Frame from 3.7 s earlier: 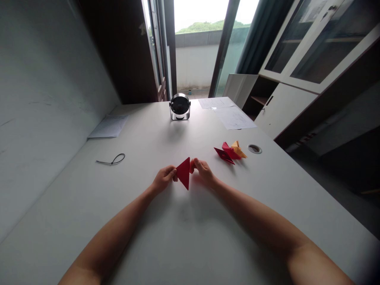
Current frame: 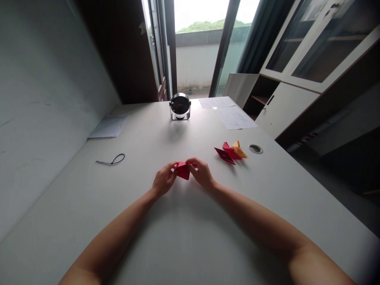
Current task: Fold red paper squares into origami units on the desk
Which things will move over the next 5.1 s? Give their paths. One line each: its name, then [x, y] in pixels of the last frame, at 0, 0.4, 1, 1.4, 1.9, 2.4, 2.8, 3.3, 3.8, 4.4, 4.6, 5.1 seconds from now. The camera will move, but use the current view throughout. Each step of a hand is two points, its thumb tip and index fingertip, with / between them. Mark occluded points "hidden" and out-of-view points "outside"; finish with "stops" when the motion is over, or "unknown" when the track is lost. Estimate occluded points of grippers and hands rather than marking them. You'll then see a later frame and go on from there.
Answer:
red folded origami paper: [183, 170] [180, 168] [180, 167] [180, 169] [181, 172] [182, 177] [184, 178] [181, 176] [181, 180] [184, 178] stops
left hand: [176, 172]/[179, 164] [175, 172]/[178, 166] [174, 169]/[177, 165] [174, 169]/[175, 166] [177, 170]/[180, 171] [178, 173]/[181, 174] [179, 174]/[181, 177] [177, 171]/[179, 173] [178, 172]/[178, 174] [178, 172]/[177, 175] [177, 171]/[177, 174] [177, 172]/[179, 172]
right hand: [188, 164]/[186, 165] [186, 167]/[184, 166] [186, 169]/[185, 167] [186, 168]/[184, 164] [185, 169]/[181, 169] [183, 171]/[182, 173] [184, 171]/[184, 175] [184, 171]/[187, 177] [182, 173]/[187, 178] [185, 169]/[188, 174] [186, 168]/[189, 173] [187, 166]/[188, 171]

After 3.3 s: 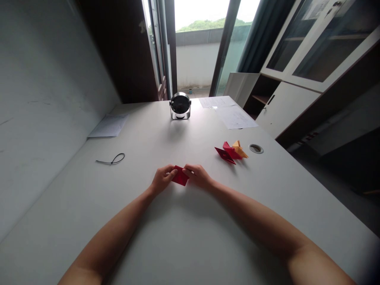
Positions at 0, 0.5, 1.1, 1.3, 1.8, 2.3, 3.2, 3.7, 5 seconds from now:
red folded origami paper: [180, 176] [181, 180] [184, 177] [184, 177] [184, 176] [183, 168] [181, 172] [181, 172] [182, 175]
right hand: [184, 171]/[187, 177] [182, 173]/[187, 178] [185, 169]/[188, 173] [186, 167]/[189, 173] [187, 165]/[188, 171] [187, 166]/[187, 168] [183, 170]/[186, 171] [184, 170]/[183, 171] [182, 172]/[183, 174]

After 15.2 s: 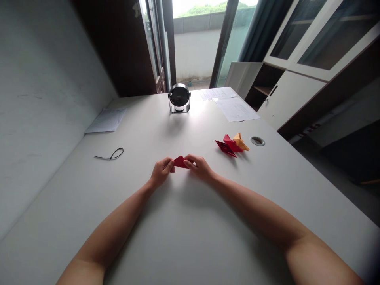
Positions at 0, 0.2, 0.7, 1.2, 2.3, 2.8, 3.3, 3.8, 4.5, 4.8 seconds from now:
red folded origami paper: [180, 162] [179, 161] [179, 162] [180, 164] [180, 164] [181, 170] [181, 169] [181, 174] [178, 169] [177, 170]
left hand: [174, 161]/[175, 167] [174, 161]/[176, 165] [174, 162]/[175, 165] [176, 165]/[176, 169] [176, 165]/[178, 164] [175, 169]/[175, 171] [173, 168]/[173, 171] [174, 170]/[174, 171] [172, 164]/[172, 166] [171, 162]/[170, 165]
right hand: [184, 162]/[185, 165] [185, 163]/[187, 167] [184, 166]/[185, 167] [185, 167]/[181, 166] [187, 166]/[185, 167] [183, 166]/[182, 165] [184, 164]/[184, 166] [183, 168]/[184, 170] [184, 165]/[182, 161] [182, 171]/[183, 171]

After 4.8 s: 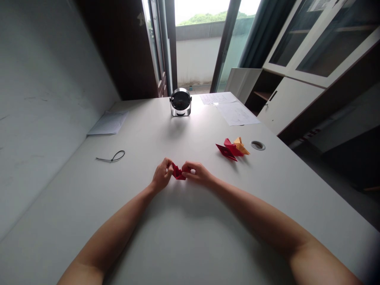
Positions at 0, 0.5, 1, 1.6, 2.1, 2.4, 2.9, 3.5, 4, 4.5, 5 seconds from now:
red folded origami paper: [178, 173] [177, 170] [178, 169] [179, 166] [181, 167] [184, 166] [181, 167] [181, 166] [204, 167] [234, 164] [226, 166]
left hand: [172, 165]/[171, 168] [172, 164]/[171, 165] [173, 165]/[174, 166] [172, 165]/[173, 164] [173, 167]/[179, 165] [178, 169]/[181, 167] [179, 170]/[180, 170] [175, 168]/[175, 169] [165, 167]/[167, 169] [166, 172]/[168, 173] [168, 187]/[169, 186]
right hand: [183, 174]/[184, 174] [183, 174]/[184, 175] [184, 171]/[184, 172] [189, 166]/[188, 168] [191, 165]/[191, 166] [190, 164]/[190, 166] [184, 169]/[186, 171] [187, 168]/[191, 170] [210, 170]/[212, 174] [235, 166]/[239, 167] [207, 185]/[208, 186]

